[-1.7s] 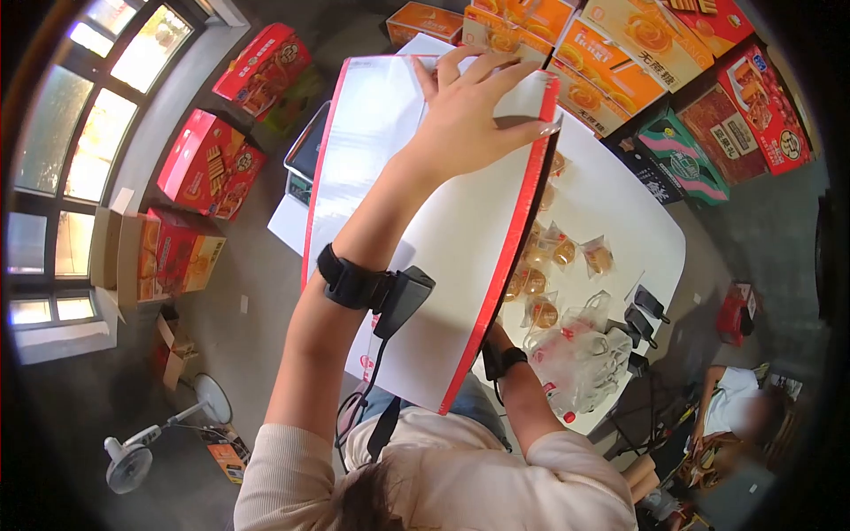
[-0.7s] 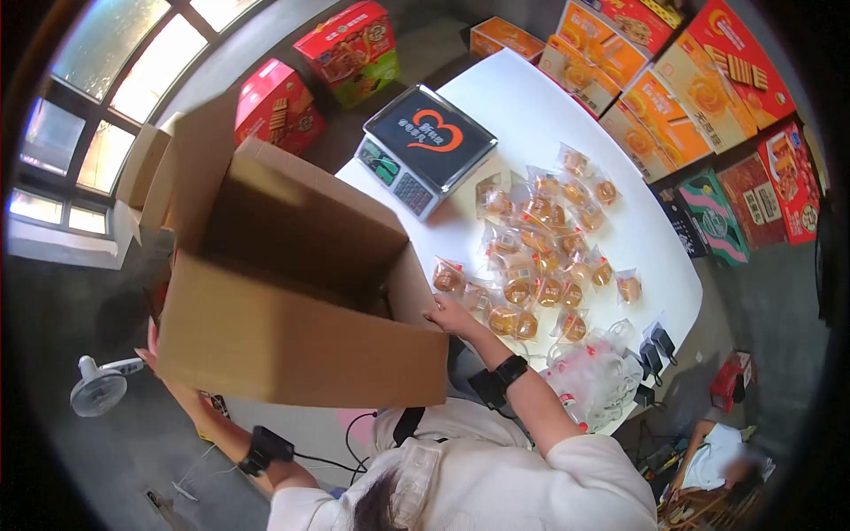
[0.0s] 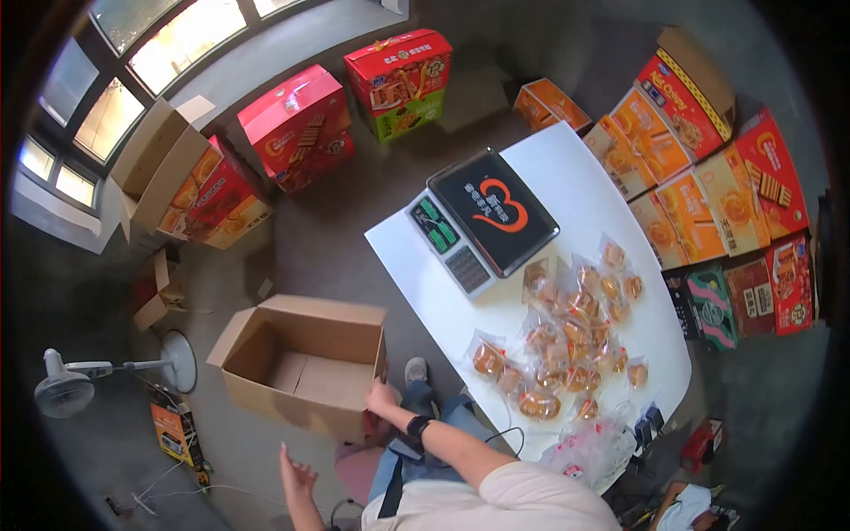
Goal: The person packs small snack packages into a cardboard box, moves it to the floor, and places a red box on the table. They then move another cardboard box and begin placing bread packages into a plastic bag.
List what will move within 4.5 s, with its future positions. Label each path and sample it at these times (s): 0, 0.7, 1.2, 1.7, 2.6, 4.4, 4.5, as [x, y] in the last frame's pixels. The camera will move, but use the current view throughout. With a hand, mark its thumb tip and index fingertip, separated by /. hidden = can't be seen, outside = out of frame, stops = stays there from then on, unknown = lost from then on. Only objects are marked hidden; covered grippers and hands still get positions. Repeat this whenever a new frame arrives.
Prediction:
open cardboard box with red sides: [303, 366] [314, 386] stops
left hand: [282, 448]/[291, 455] [327, 453]/[320, 449] [256, 296]/[257, 291] [244, 129]/[253, 133] [497, 41]/[494, 46] [653, 112]/[656, 111] [653, 112]/[655, 110]
right hand: [367, 391]/[375, 380] [343, 386]/[351, 367] [360, 271]/[356, 275] [396, 176]/[390, 178] [538, 128]/[532, 126] [620, 250]/[621, 258] [614, 244]/[615, 253]

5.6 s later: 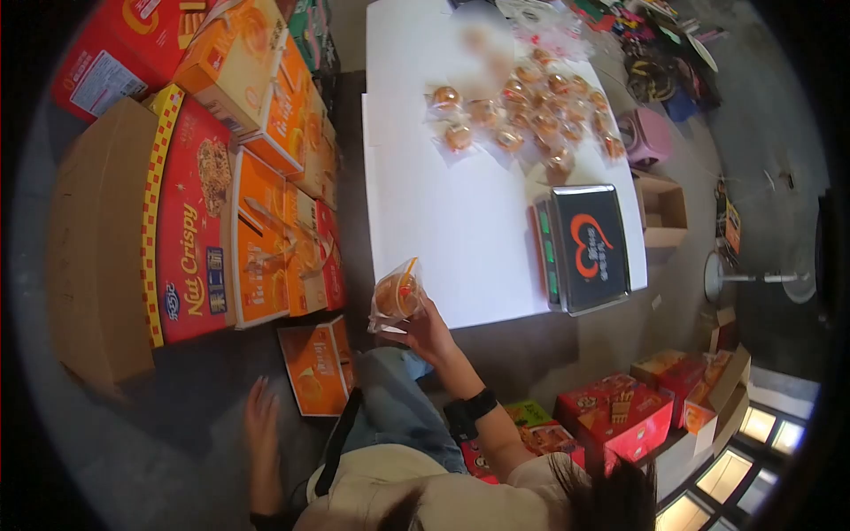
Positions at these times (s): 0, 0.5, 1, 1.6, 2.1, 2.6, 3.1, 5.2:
wrapped bread bun: [397, 296] [623, 379] [666, 291] [748, 235] [701, 233] [623, 181] [590, 166] [590, 166]
large plastic bag with bold red print: [551, 29] [551, 29] [551, 29] [551, 29] [551, 29] [551, 29] [551, 29] [592, 71]
left hand: [275, 404]/[257, 381] [614, 415]/[605, 345] [668, 281]/[662, 279] [741, 230]/[731, 234] [703, 245]/[699, 243] [629, 191]/[627, 187] [614, 174]/[605, 169] [626, 101]/[625, 100]
right hand: [423, 291]/[395, 286] [639, 379]/[605, 368] [737, 323]/[728, 317] [755, 248]/[753, 223] [728, 199]/[718, 198] [675, 144]/[672, 148] [627, 61]/[625, 57] [565, 21]/[561, 15]

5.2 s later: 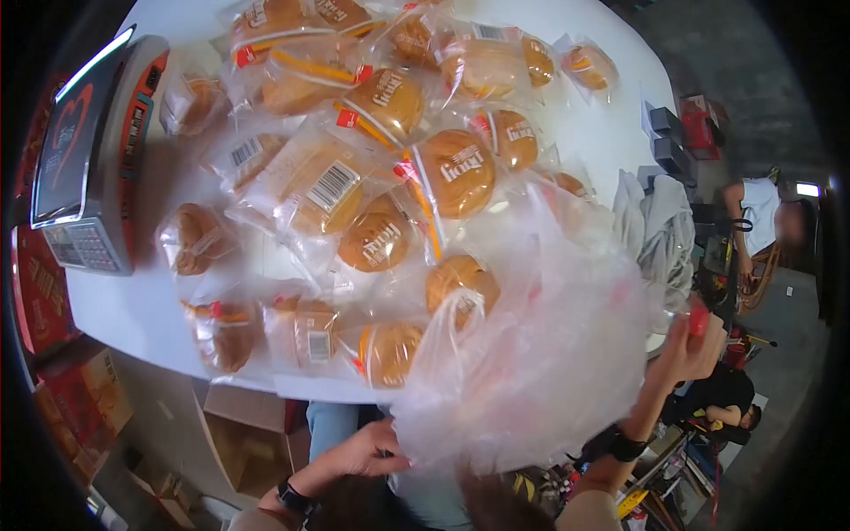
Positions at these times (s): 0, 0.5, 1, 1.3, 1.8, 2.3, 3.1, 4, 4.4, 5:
large plastic bag with bold red print: [518, 358] [472, 390] [501, 419] [418, 493] [298, 497] [287, 439] [287, 440] [275, 491] outside outside
plain translucent plastic bag: hidden hidden outside [625, 515] [500, 501] stops
plastic bag with small red print: hidden hidden hidden hidden [410, 457] [410, 457] [410, 457] [410, 457] [416, 480] [566, 436]
small crumpled clear plastic bag: hidden hidden hidden hidden [472, 396] [472, 396] hidden [541, 497] [440, 529] [607, 489]
water bottle with red cap: [680, 325] [659, 303] stops
left hand: [411, 464]/[413, 461] [395, 443]/[400, 440] [436, 468]/[415, 435] [336, 525]/[335, 514] outside/[288, 503] [283, 491]/[288, 464] [277, 494]/[278, 467] [272, 521]/[271, 496] outside outside
right hand: [676, 315]/[689, 305] [551, 377]/[559, 352] [659, 497]/[678, 476] [590, 444]/[603, 429] [573, 419]/[580, 415] [473, 396]/[480, 397] [426, 365]/[431, 361] [542, 471]/[540, 462] [431, 507]/[424, 504] [542, 466]/[572, 472]

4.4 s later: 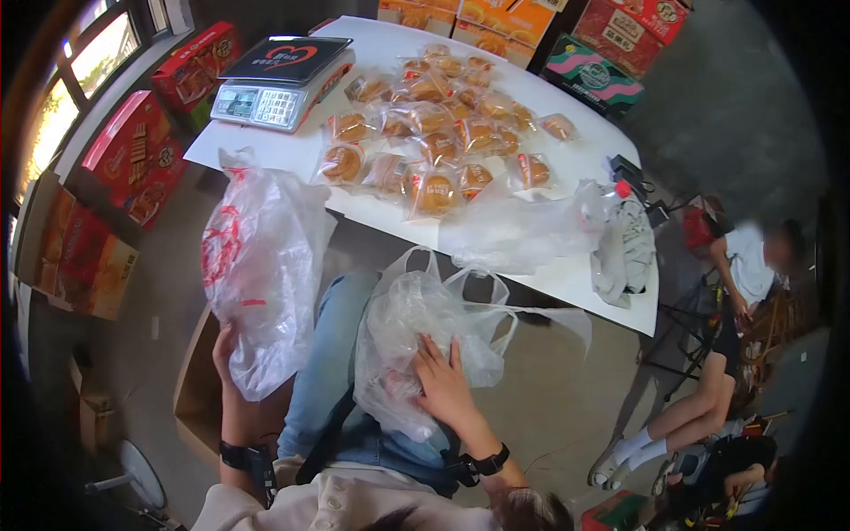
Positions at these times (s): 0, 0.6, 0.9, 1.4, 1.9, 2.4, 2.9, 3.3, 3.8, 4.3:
large plastic bag with bold red print: [263, 272] [261, 243] [308, 214] [470, 141] [461, 143] [355, 159] [293, 172] [290, 145] [244, 204] [200, 241]
plastic bag with small red print: [405, 372] [529, 193] [528, 213] [532, 197] stops
small crumpled clear plastic bag: [432, 325] [545, 160] [529, 192] hidden hidden hidden hidden hidden hidden hidden
water bottle with red cap: [600, 206] [600, 206] [600, 206] [600, 206] [632, 196] [527, 226] [567, 216] [557, 202] stops
left hand: [228, 325]/[243, 300] [218, 311]/[232, 274] [272, 280]/[280, 248] [480, 204]/[484, 195] [482, 211]/[487, 201] [314, 188]/[332, 175] [279, 267]/[291, 260] [246, 282]/[254, 282] [195, 306]/[194, 282] [223, 251]/[154, 222]
right hand: [414, 392]/[414, 355] [521, 225]/[538, 203] [516, 239]/[539, 216] [578, 234]/[588, 213] [639, 189]/[655, 192] [521, 222]/[542, 204] [568, 212]/[592, 200] [488, 137]/[517, 101] [283, 132]/[284, 128] [229, 251]/[204, 247]

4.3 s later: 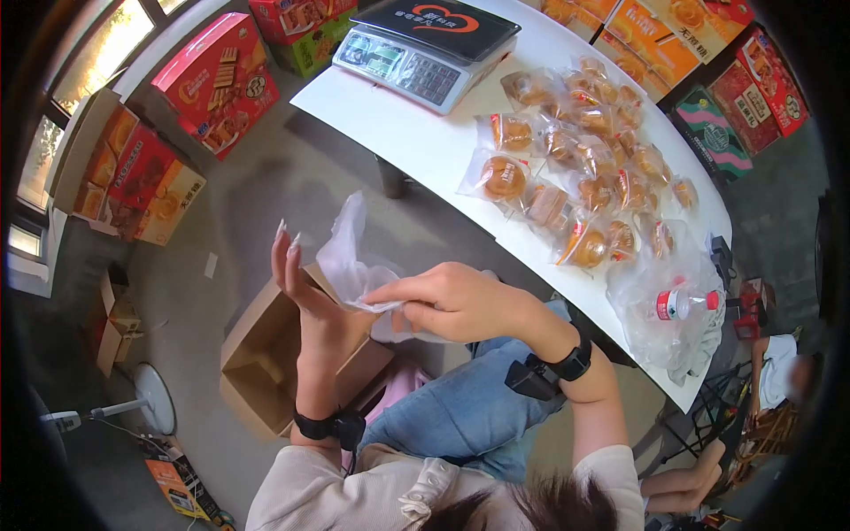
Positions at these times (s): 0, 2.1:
left hand: [384, 284]/[297, 246] [296, 375]/[341, 357]
right hand: [412, 306]/[372, 289] [455, 236]/[445, 214]

